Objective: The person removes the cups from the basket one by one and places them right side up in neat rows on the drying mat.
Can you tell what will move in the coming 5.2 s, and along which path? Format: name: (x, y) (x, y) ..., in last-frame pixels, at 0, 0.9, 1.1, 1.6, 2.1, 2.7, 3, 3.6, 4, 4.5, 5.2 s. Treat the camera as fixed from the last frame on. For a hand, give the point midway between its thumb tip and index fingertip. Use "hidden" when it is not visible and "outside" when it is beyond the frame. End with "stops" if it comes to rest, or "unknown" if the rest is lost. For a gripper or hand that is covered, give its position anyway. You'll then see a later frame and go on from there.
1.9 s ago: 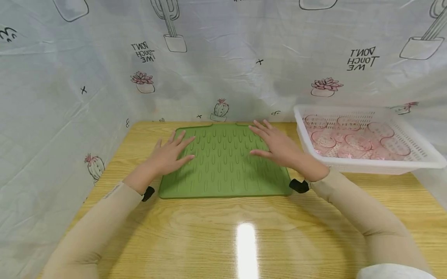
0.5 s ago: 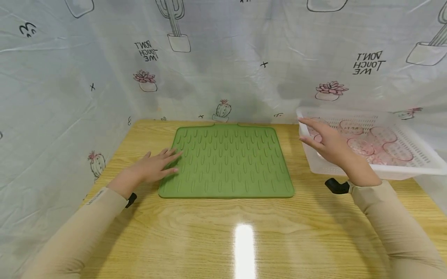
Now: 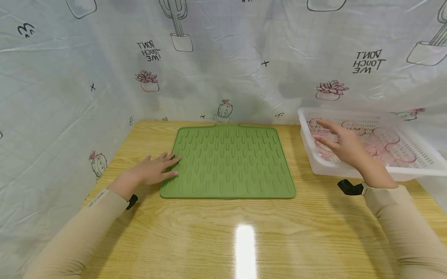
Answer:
clear pink glass cup: (325, 150) (325, 150) (325, 150) (325, 150) (325, 150) (327, 146) (326, 146) (328, 144) (329, 142) (330, 140) (332, 133)
right hand: (316, 129) (326, 132) (327, 135) (327, 141) (326, 145) (321, 147) (321, 148) (322, 142) (325, 140) (328, 136) (327, 129)

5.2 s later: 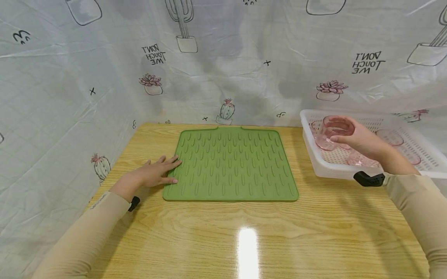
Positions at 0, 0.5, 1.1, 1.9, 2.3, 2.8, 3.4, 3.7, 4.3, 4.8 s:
clear pink glass cup: (332, 133) (322, 130) (301, 130) (275, 134) (263, 133) (251, 134) (239, 133) (233, 132) (222, 137) (217, 138)
right hand: (328, 130) (318, 127) (296, 127) (268, 133) (257, 132) (244, 133) (232, 130) (227, 130) (216, 133) (211, 134)

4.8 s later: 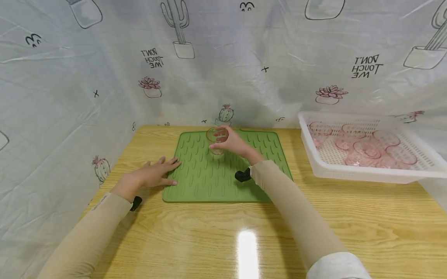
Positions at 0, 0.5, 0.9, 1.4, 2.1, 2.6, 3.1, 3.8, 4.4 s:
right hand: (210, 137) (206, 137) (204, 137) (203, 137) (204, 137) (205, 137) (205, 138) (212, 136) (220, 133)

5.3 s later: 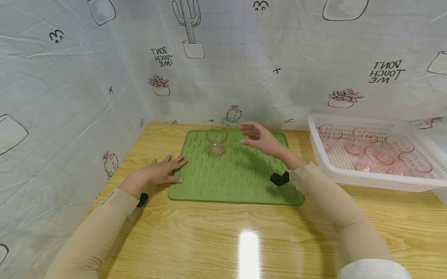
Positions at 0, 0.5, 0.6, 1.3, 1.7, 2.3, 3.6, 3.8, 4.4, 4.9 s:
right hand: (239, 132) (260, 131) (265, 129) (304, 108) (321, 104) (327, 108) (330, 130) (331, 133) stops

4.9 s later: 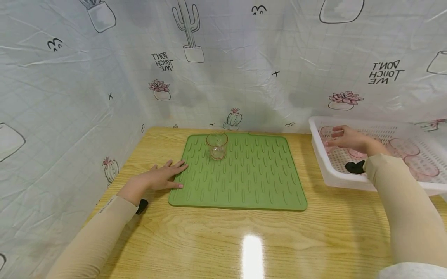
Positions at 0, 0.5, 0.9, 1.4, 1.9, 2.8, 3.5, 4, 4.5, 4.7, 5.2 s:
clear pink glass cup: (330, 139) (330, 135) (332, 133) (334, 129) (335, 129) (334, 128) (320, 126) (301, 128) (287, 133) (284, 136) (271, 140)
right hand: (330, 136) (331, 131) (331, 128) (334, 123) (333, 123) (329, 123) (314, 121) (296, 124) (281, 127) (277, 128) (266, 133)

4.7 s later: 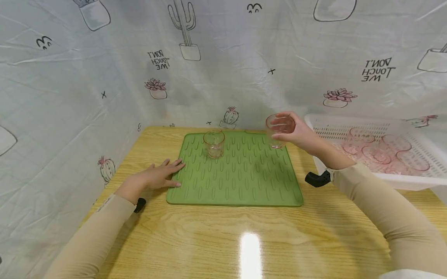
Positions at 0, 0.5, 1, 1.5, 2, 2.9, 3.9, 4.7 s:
clear pink glass cup: (279, 131) (267, 135) (258, 139) (252, 141) (249, 142) (245, 144) stops
right hand: (273, 125) (262, 130) (252, 134) (246, 136) (245, 135) (239, 137) stops

